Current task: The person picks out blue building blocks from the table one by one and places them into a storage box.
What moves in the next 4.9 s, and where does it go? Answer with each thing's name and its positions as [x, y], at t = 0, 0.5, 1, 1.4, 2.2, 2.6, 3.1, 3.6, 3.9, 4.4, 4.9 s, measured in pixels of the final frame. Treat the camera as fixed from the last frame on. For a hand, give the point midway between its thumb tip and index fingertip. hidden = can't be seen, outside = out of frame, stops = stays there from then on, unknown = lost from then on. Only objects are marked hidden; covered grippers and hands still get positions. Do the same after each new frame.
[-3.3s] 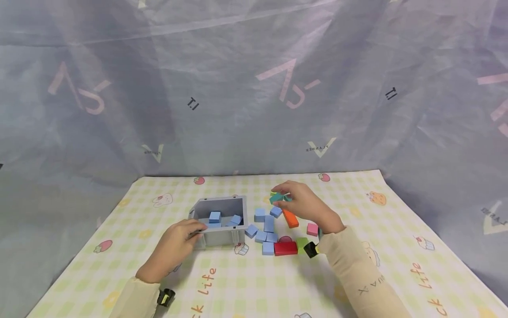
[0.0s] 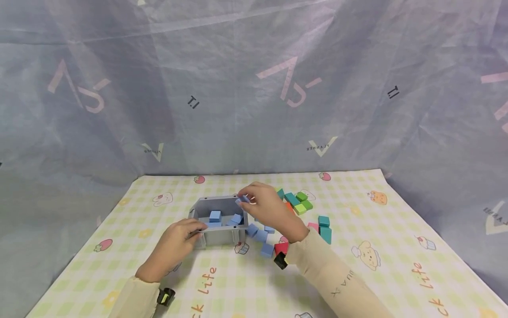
small flat blue block: [242, 200] [230, 209] [226, 214] stops
right hand: [238, 202] [226, 210] [221, 215] [223, 215] [237, 209] [262, 205] [268, 209] [266, 232] [264, 245] stops

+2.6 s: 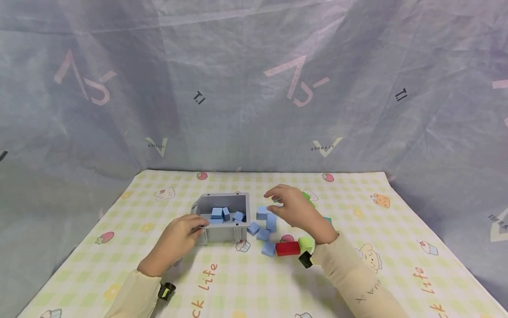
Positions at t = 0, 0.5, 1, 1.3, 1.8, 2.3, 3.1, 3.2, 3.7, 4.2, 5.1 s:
blue square block: [268, 249] [268, 249] [268, 249] [268, 249] [266, 247] [267, 245] [264, 209] [262, 206] [243, 201] [230, 215] [228, 217]
right hand: [266, 204] [271, 208] [269, 231] [266, 244] [266, 251] [266, 248] [263, 210] [260, 207] [240, 202] [225, 212] [228, 213]

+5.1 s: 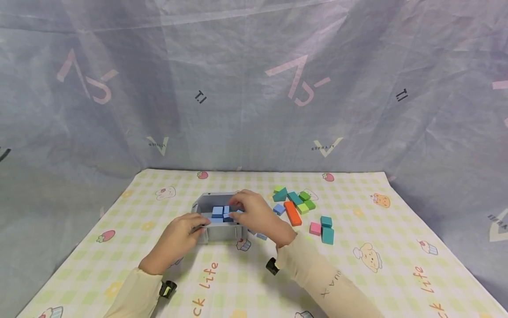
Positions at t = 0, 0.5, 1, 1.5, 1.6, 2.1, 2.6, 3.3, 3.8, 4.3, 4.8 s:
long blue block: [274, 220] [274, 220] [273, 219] [272, 220] [272, 220] [272, 222] [272, 222] [278, 207] [246, 201] [236, 210] [238, 216]
right hand: [229, 212] [256, 211] [269, 219] [273, 221] [272, 221] [268, 225] [268, 225] [273, 208] [242, 202] [228, 210] [230, 211]

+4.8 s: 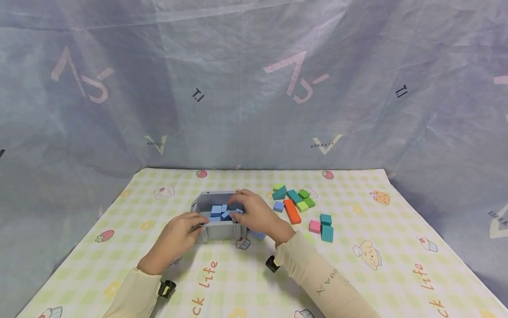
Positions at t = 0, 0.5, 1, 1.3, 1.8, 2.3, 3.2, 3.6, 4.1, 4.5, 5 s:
blue square block: [279, 207] [279, 207] [279, 207] [279, 207] [277, 208] [277, 210] [274, 213] [268, 198] [244, 200] [240, 212] [241, 214]
right hand: [229, 210] [251, 191] [269, 197] [272, 203] [272, 210] [275, 213] [273, 214] [266, 198] [242, 202] [237, 212] [238, 212]

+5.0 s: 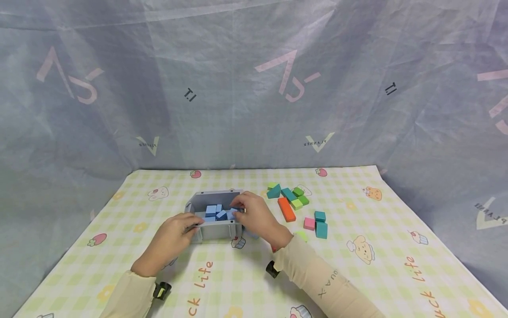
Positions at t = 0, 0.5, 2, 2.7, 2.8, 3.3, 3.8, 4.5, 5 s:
blue square block: [256, 231] [256, 231] [259, 231] [260, 206] [259, 201] [241, 202] [236, 214] hidden hidden
right hand: [232, 211] [247, 202] [254, 230] [260, 207] [258, 202] [239, 203] [236, 209] [253, 203] [248, 218]

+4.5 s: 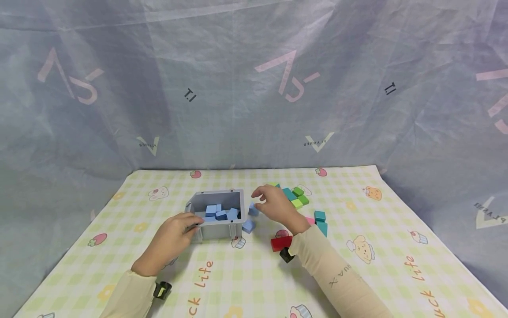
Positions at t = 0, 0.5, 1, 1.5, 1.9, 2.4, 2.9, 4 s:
blue square block: [248, 226] [248, 226] [248, 224] [249, 221] [256, 205] [236, 204] [232, 212] [233, 213]
right hand: [253, 202] [248, 218] [245, 226] [249, 225] [253, 207] [234, 207] [231, 211] [254, 208]

